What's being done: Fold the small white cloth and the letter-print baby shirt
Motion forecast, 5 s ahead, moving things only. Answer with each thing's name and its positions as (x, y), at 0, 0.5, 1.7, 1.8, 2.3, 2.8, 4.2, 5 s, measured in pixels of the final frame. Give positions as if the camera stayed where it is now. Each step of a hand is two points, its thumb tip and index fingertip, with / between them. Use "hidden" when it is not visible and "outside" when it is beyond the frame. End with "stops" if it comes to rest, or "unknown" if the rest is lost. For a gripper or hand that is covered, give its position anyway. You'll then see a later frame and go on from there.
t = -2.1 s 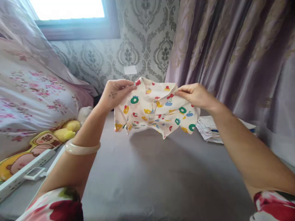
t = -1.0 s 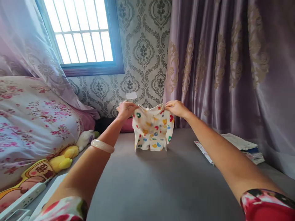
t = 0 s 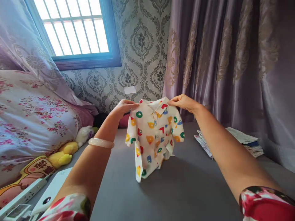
letter-print baby shirt: (154, 135) (154, 129) (153, 173) (152, 176) (155, 184) (155, 178) (155, 173) (153, 170)
left hand: (142, 105)/(139, 106) (139, 99)/(137, 102) (133, 123)/(134, 122) (136, 130)/(137, 129) (139, 142)/(140, 141) (139, 139)/(139, 139) (142, 138)/(140, 139) (128, 140)/(124, 140)
right hand: (165, 105)/(166, 107) (164, 98)/(165, 102) (166, 120)/(166, 122) (164, 127)/(165, 129) (163, 140)/(163, 141) (162, 138)/(161, 139) (160, 138)/(161, 138) (169, 139)/(172, 140)

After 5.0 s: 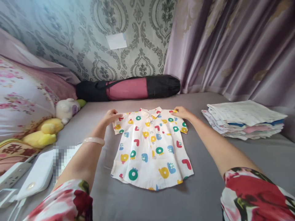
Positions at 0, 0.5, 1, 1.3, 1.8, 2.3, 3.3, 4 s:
right hand: (172, 114)/(175, 114) (177, 114)/(181, 112) (185, 115)/(184, 115) (185, 117)/(183, 115) (187, 122)/(189, 126) (180, 152)/(193, 160) (157, 134)/(159, 126) (158, 118)/(160, 112)

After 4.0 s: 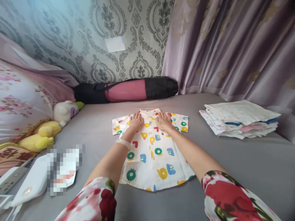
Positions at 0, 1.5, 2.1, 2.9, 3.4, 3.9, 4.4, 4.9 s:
letter-print baby shirt: (152, 146) (152, 146) (150, 143) (152, 144) (150, 145) (145, 141) (144, 141) (152, 146)
left hand: (142, 118)/(142, 115) (145, 119)/(145, 115) (146, 120)/(146, 117) (169, 141)/(168, 132) (181, 122)/(181, 122) (190, 123)/(186, 120) (185, 120)/(184, 118) (170, 109)/(168, 110)
right hand: (157, 119)/(159, 113) (149, 119)/(150, 114) (181, 154)/(176, 137) (189, 144)/(184, 140) (195, 141)/(189, 141) (196, 143)/(190, 144) (195, 143)/(189, 144) (192, 145)/(184, 143)

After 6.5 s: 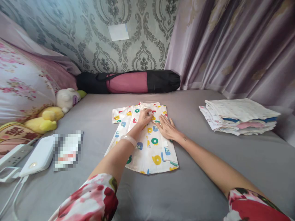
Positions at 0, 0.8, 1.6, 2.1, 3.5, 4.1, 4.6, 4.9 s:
left hand: (152, 115)/(153, 112) (151, 116)/(153, 110) (156, 120)/(161, 113) (159, 118)/(161, 113) (129, 143)/(126, 134) stops
right hand: (156, 123)/(158, 116) (160, 111)/(161, 107) (164, 111)/(161, 107) (165, 110)/(161, 106) (152, 113)/(157, 108) (153, 110)/(157, 107) (153, 109)/(156, 105) (153, 113)/(156, 109)

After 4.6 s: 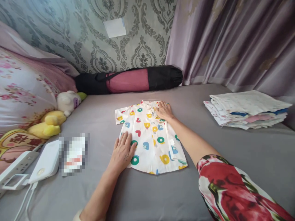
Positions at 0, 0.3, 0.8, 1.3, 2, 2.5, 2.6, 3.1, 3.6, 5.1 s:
left hand: (135, 143)/(131, 135) (134, 143)/(132, 135) (134, 143)/(132, 135) (134, 143)/(132, 136) (131, 143)/(130, 138) (120, 141)/(119, 142) (120, 141)/(119, 145) (119, 143)/(119, 147) (119, 139)/(118, 143) (125, 139)/(126, 142)
right hand: (156, 107)/(159, 102) (157, 111)/(159, 107) (158, 117)/(160, 111) (161, 148)/(161, 135) (157, 116)/(158, 109) (155, 111)/(156, 110) (150, 111)/(150, 110) (118, 118)/(118, 120) (117, 120)/(118, 115) (150, 116)/(150, 112)

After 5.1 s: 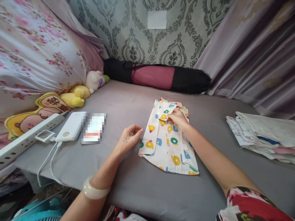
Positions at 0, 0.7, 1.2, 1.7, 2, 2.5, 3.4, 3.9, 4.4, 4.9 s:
left hand: (143, 130)/(142, 132) (155, 147)/(158, 136) (156, 150)/(158, 137) (144, 129)/(145, 130) (141, 127)/(140, 128) (139, 127)/(139, 128) (139, 126)/(138, 127) (140, 127)/(140, 129) (151, 141)/(155, 137) (152, 142)/(155, 139)
right hand: (167, 116)/(167, 112) (151, 109)/(153, 104) (152, 106)/(153, 101) unknown

